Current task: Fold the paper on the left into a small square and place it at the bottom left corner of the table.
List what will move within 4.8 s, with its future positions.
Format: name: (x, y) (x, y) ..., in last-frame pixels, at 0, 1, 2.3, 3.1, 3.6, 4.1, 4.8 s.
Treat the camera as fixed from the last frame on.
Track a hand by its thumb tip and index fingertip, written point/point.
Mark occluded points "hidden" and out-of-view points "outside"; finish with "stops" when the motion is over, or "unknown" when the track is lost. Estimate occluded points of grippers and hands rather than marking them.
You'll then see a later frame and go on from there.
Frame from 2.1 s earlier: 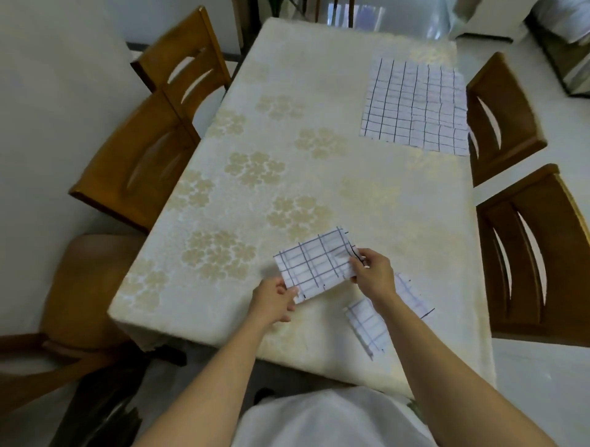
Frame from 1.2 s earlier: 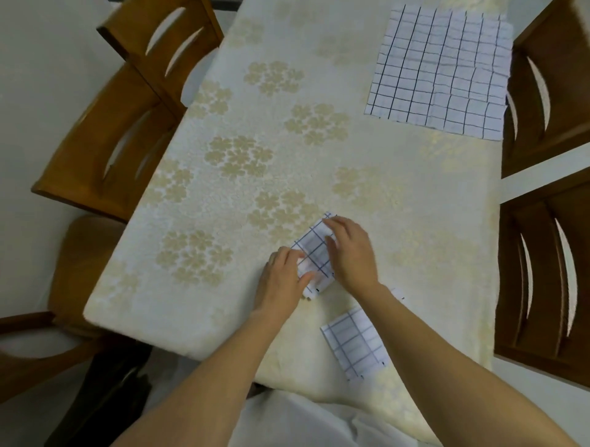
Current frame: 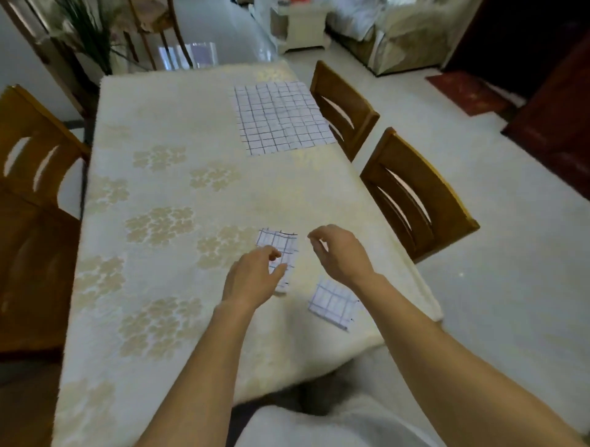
left hand: (285, 262)/(279, 254) (511, 282)/(500, 267) (508, 123)/(495, 120) (445, 59)/(436, 61) (389, 34)/(382, 36) (338, 3)/(334, 7) outside
right hand: (313, 237)/(310, 235) (552, 270)/(540, 266) (535, 118)/(528, 121) (458, 60)/(454, 64) (398, 31)/(394, 36) outside/(341, 2) outside

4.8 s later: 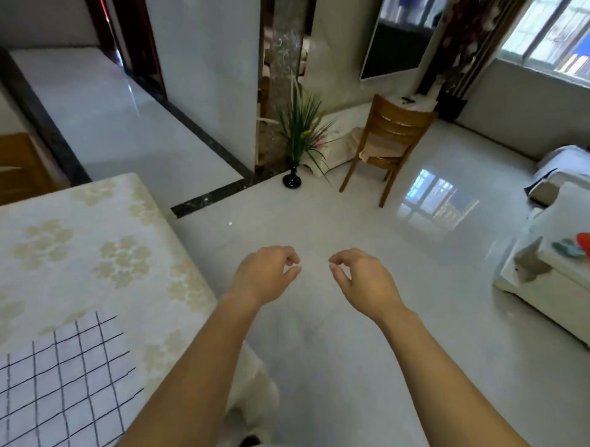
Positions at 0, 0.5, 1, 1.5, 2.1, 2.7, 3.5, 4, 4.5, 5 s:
white grid paper sheet: (55, 396) (55, 396) (55, 396) (55, 396) outside (28, 332) (63, 293) (66, 295) (63, 289) (59, 295)
left hand: (300, 267)/(298, 263) (208, 244)/(203, 241) (165, 290)/(151, 299) (98, 324)/(69, 343) (95, 344)/(58, 383) (84, 315)/(61, 353) (91, 299)/(63, 323) (107, 284)/(86, 310) (106, 282)/(59, 313) (106, 285)/(34, 319)
right hand: (333, 265)/(330, 262) (235, 224)/(234, 227) (169, 250)/(165, 255) (96, 280)/(75, 285) (96, 330)/(58, 344) (89, 269)/(65, 278) (101, 271)/(28, 294) (91, 301)/(31, 301) (76, 298)/(41, 311) (34, 314)/(2, 331)

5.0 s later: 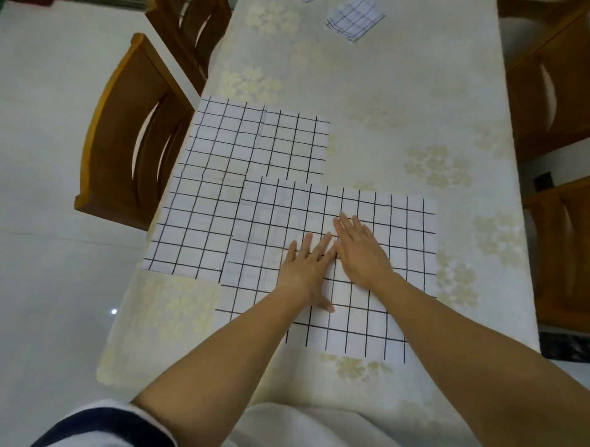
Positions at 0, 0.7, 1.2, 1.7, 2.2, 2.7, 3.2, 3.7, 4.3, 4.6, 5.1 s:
white grid paper sheet: (330, 265) (328, 262) (327, 261) (332, 264) (355, 273) (331, 278) (313, 271) (310, 272) stops
left hand: (332, 306)/(333, 239) (337, 303)/(333, 231) (335, 302)/(334, 236) (329, 301)/(332, 232) (347, 301)/(352, 232) (321, 266)/(312, 220) (258, 277)/(258, 224) (251, 280)/(254, 225) (337, 301)/(347, 261) (348, 323)/(356, 269) (341, 343)/(361, 275)
right hand: (337, 241)/(339, 217) (338, 255)/(350, 229) (405, 286)/(445, 278) (425, 272)/(424, 290) (470, 265)/(457, 285) (321, 259)/(329, 221) (276, 290)/(289, 243) (274, 310)/(285, 255) (352, 246)/(354, 224) (350, 245)/(352, 220) (356, 224)/(361, 198)

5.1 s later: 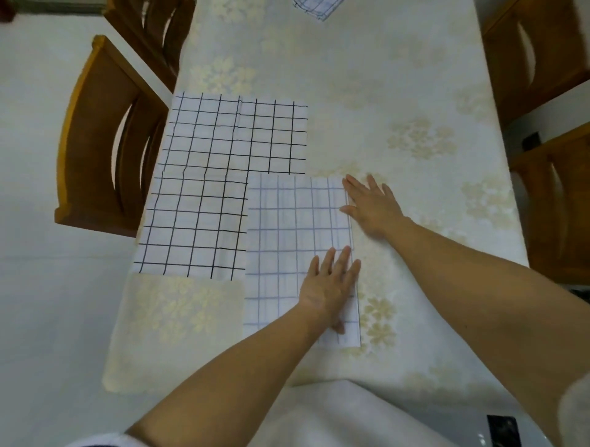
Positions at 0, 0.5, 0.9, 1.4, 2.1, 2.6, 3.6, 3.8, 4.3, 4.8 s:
white grid paper sheet: (301, 258) (300, 260) (309, 260) (350, 296) (369, 263) (376, 261) (366, 261) (357, 262) (368, 262) (370, 260)
left hand: (342, 325)/(355, 256) (344, 265)/(358, 247) (354, 275)/(365, 269) (329, 210)/(324, 210) (346, 234)/(339, 205) (362, 250)/(345, 214) (367, 265)/(346, 215) (371, 273)/(354, 217) (366, 282)/(363, 217) (363, 291)/(364, 214)
right hand: (344, 206)/(347, 179) (350, 278)/(359, 286) (358, 290)/(370, 306) (415, 277)/(426, 289) (382, 208)/(390, 185) (410, 229)/(425, 207) (437, 240)/(452, 252) (432, 244)/(442, 261) (446, 251)/(447, 262) (437, 238)/(428, 223)

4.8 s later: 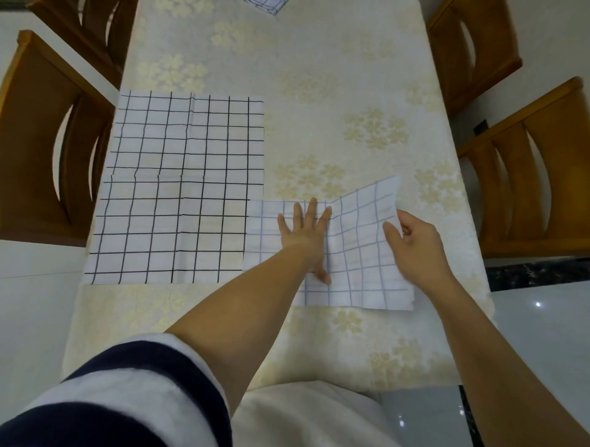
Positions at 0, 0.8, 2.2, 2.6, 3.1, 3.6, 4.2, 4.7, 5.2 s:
white grid paper sheet: (330, 251) (290, 261) (287, 253) (290, 251) (288, 251) (289, 251) (320, 278) (328, 259) (329, 258)
left hand: (328, 281)/(323, 206) (246, 235)/(239, 206) (252, 248)/(250, 213) (274, 244)/(275, 218) (328, 291)/(327, 258) (314, 272)/(330, 257) (334, 226)/(334, 225) (290, 218)/(288, 198) (314, 254)/(297, 222)
right hand: (388, 223)/(379, 210) (282, 239)/(287, 208) (311, 227)/(314, 205) (324, 226)/(319, 208) (326, 227)/(321, 204) (338, 212)/(342, 196) (358, 259)/(361, 263) (360, 218)/(371, 200) (338, 247)/(354, 221)

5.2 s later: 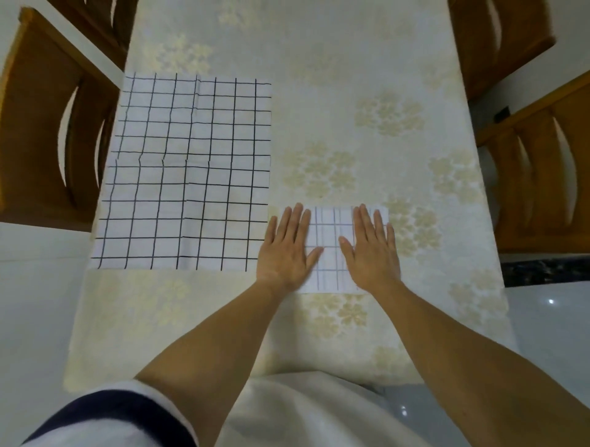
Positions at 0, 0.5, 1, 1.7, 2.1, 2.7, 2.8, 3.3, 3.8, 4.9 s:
white grid paper sheet: (336, 249) (338, 249) (337, 248) (342, 250) (338, 249) (333, 248) (329, 249) (309, 247) stops
left hand: (320, 245)/(303, 211) (322, 238)/(315, 209) (328, 249)/(292, 206) (333, 286)/(326, 206) (332, 287)/(325, 207) (330, 279)/(324, 202) (316, 268)/(309, 197) (291, 251)/(285, 204) (280, 212)/(284, 194) (314, 267)/(305, 213)
right hand: (345, 237)/(362, 211) (327, 237)/(331, 210) (358, 232)/(373, 203) (377, 243)/(378, 244) (378, 230)/(376, 241) (348, 228)/(352, 205) (340, 229)/(347, 203) (296, 248)/(304, 211) (281, 248)/(284, 223) (315, 238)/(324, 209)

